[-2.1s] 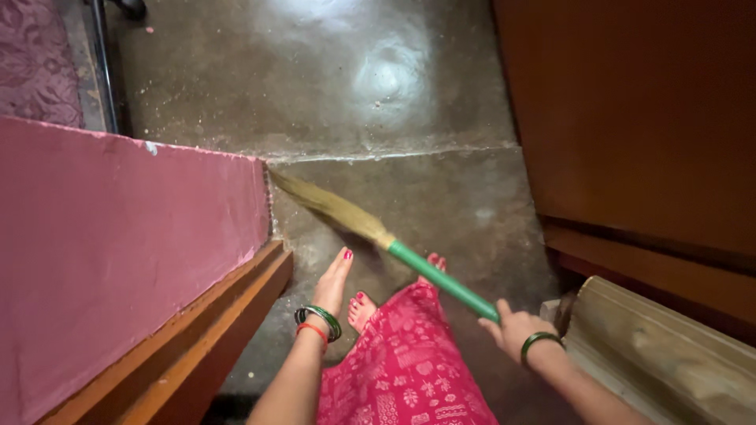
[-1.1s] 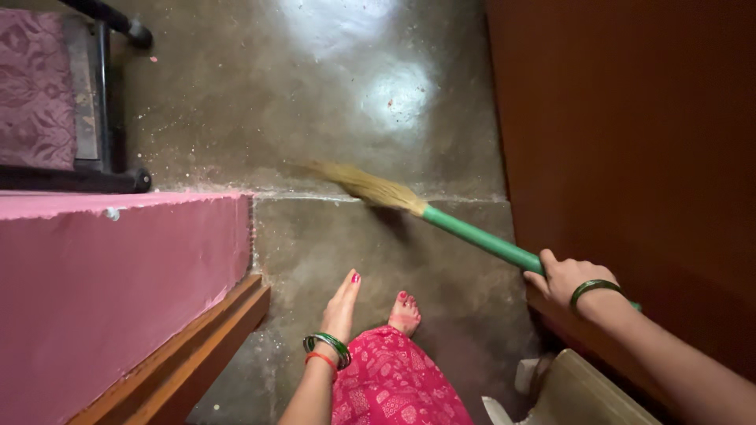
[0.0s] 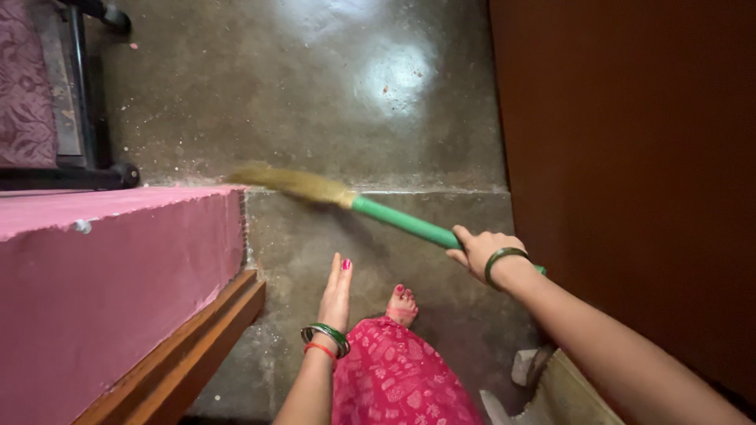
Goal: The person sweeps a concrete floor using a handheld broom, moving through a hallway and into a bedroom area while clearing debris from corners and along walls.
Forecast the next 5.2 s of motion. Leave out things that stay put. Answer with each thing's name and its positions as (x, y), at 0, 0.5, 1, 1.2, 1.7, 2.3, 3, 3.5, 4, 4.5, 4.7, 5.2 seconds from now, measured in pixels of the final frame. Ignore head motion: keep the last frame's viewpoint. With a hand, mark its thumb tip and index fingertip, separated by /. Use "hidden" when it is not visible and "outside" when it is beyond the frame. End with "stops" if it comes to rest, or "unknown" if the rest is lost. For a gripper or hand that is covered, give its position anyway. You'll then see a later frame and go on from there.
grass broom with green handle: (360, 204) (335, 200) (317, 154) (274, 185) (289, 122) (217, 111) (122, 123) (187, 69) (308, 132) (395, 145) (362, 94) (353, 185)
left hand: (346, 263)/(336, 252) (325, 251)/(311, 239) (274, 220)/(265, 212) (255, 220)/(246, 216) (240, 199)/(230, 199) (210, 176)/(215, 180) (158, 172)/(180, 169) (159, 176)/(186, 174) (200, 179)/(215, 183) (245, 188)/(255, 186) (260, 193)/(267, 192) (280, 202)/(286, 201)
right hand: (450, 251)/(461, 231) (432, 251)/(441, 225) (393, 249)/(412, 227) (358, 241)/(372, 220) (346, 217)/(369, 200) (297, 167)/(314, 154) (202, 161)/(227, 151) (250, 139)/(269, 151) (380, 232)/(399, 222) (436, 236)/(455, 233) (400, 216)/(397, 232) (330, 263)/(296, 276)

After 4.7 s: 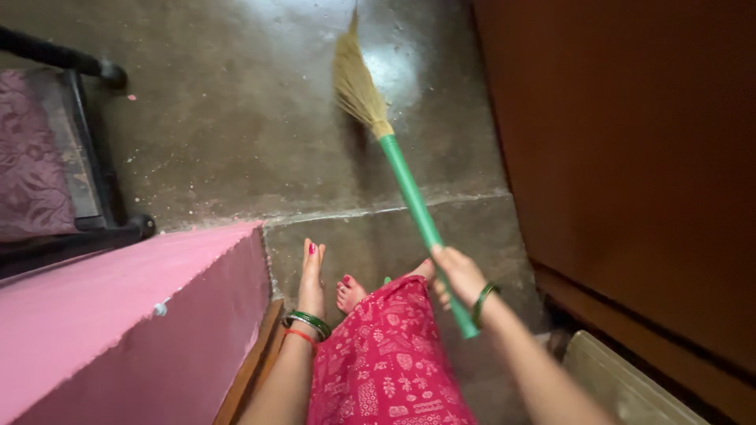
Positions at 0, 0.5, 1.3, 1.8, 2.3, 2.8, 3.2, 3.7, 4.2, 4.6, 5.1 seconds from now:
grass broom with green handle: (387, 143) (389, 228) (372, 182) (385, 220) (459, 221) (454, 122) (450, 166) (394, 156) (361, 200) (407, 238) (337, 162)
left hand: (309, 249)/(305, 240) (324, 252)/(322, 244) (288, 246)/(290, 243) (315, 249)/(316, 245) (327, 234)/(332, 229) (330, 241)/(331, 236) (324, 238)/(317, 232) (316, 246)/(313, 243) (310, 241)/(308, 239) (306, 259)/(304, 255) (290, 269)/(303, 269)
right hand: (437, 252)/(434, 265) (381, 304)/(353, 320) (374, 264)/(345, 281) (379, 297)/(355, 320) (419, 290)/(393, 302) (457, 202)/(452, 225) (430, 267)/(413, 286) (393, 261)/(372, 282) (357, 275)/(333, 299) (387, 332)/(361, 356) (345, 239)/(322, 264)

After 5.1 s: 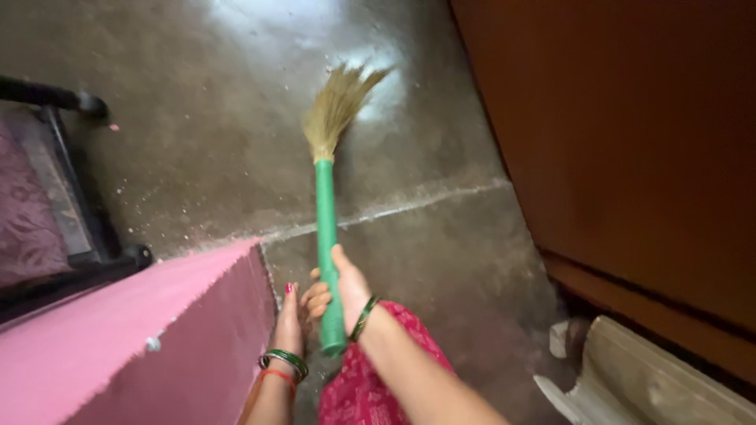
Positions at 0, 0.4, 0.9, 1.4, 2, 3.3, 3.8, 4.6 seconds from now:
grass broom with green handle: (324, 168) (352, 169) (347, 152) (397, 205) (339, 16) (215, 202) (224, 98) (286, 38)
left hand: (288, 285)/(303, 283) (279, 255)/(290, 248) (278, 243)/(289, 242) (301, 191)/(311, 194) (293, 157)/(307, 162) (185, 191)/(186, 206) (190, 177)/(174, 196) (217, 157)/(214, 168)
right hand: (341, 248)/(320, 276) (426, 280)/(442, 281) (445, 196)/(466, 186) (502, 231)/(520, 222) (430, 82)/(454, 86) (291, 227)/(301, 211) (313, 186)/(325, 168) (351, 145)/(366, 137)

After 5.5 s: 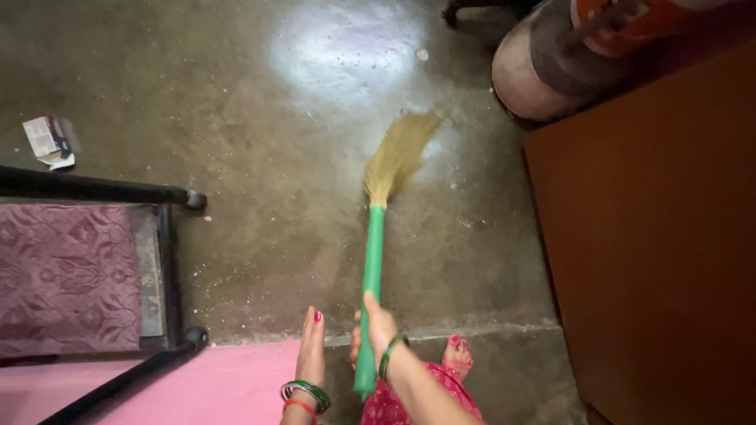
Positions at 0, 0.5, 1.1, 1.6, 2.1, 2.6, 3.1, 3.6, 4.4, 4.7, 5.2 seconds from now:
grass broom with green handle: (377, 214) (407, 168) (472, 274) (384, 244) (507, 348) (511, 254) (447, 210) (448, 359) (435, 296) (353, 285) (408, 181)
left hand: (316, 317)/(311, 308) (328, 320)/(322, 313) (349, 323)/(347, 314) (342, 331)/(340, 326) (363, 325)/(361, 320) (383, 345)/(384, 341) (373, 335)/(382, 335) (339, 346)/(350, 340) (317, 315)/(328, 310) (294, 329)/(311, 324) (295, 267)/(316, 259)
right hand: (372, 296)/(360, 320) (435, 291)/(437, 306) (440, 375)/(433, 389) (398, 349)/(393, 372) (471, 389)/(449, 408) (485, 323)/(480, 341) (472, 305)/(477, 323) outside (417, 410)/outside (354, 384)/(345, 411) (391, 297)/(381, 322)

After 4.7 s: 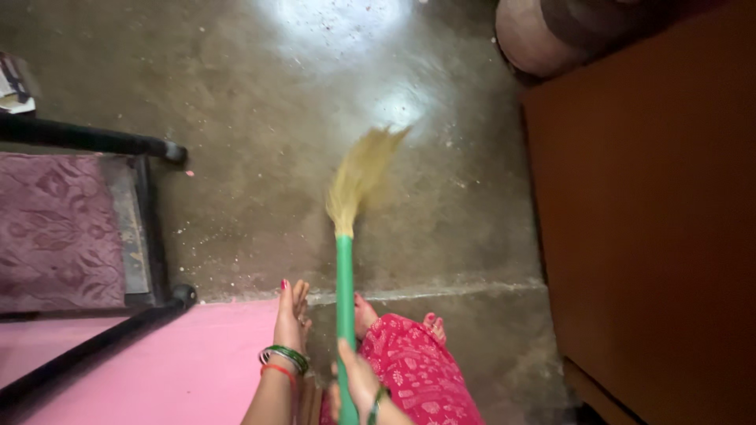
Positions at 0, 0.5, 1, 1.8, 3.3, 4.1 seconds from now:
grass broom with green handle: (344, 243) (404, 132) (435, 61) (459, 21) outside outside
left hand: (283, 285)/(300, 281) (283, 221)/(305, 214) (321, 140)/(332, 147) (374, 84)/(377, 99) (227, 73)/(243, 97) (226, 39)/(246, 66)
right hand: (344, 340)/(335, 365) (383, 254)/(373, 278) (434, 157)/(431, 183) (473, 116)/(474, 143) (283, 89)/(274, 121) (317, 39)/(322, 72)

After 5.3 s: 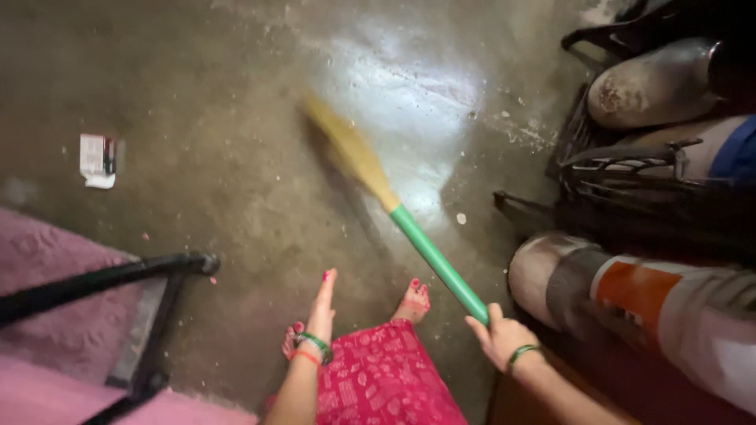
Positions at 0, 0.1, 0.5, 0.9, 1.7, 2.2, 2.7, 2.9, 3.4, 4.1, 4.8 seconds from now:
grass broom with green handle: (399, 215) (399, 263) (439, 235) (412, 207) (396, 178) (298, 277) (320, 194) (262, 240) (225, 211) (93, 195) (295, 157)
left hand: (325, 280)/(332, 269) (353, 282)/(357, 271) (371, 288)/(374, 286) (353, 296)/(357, 284) (339, 287)/(345, 281) (311, 295)/(312, 289) (294, 279)/(297, 275) (277, 273)/(278, 268) (213, 272)/(222, 267) (163, 277)/(179, 274) (222, 238)/(227, 236)
right hand: (471, 320)/(492, 318) (505, 331)/(521, 318) (529, 290)/(547, 281) (499, 292)/(520, 285) (453, 269)/(474, 267) (373, 320)/(387, 300) (391, 274)/(406, 251) (362, 262)/(362, 238) (287, 280)/(307, 266) (159, 253)/(189, 258) (341, 267)/(361, 255)

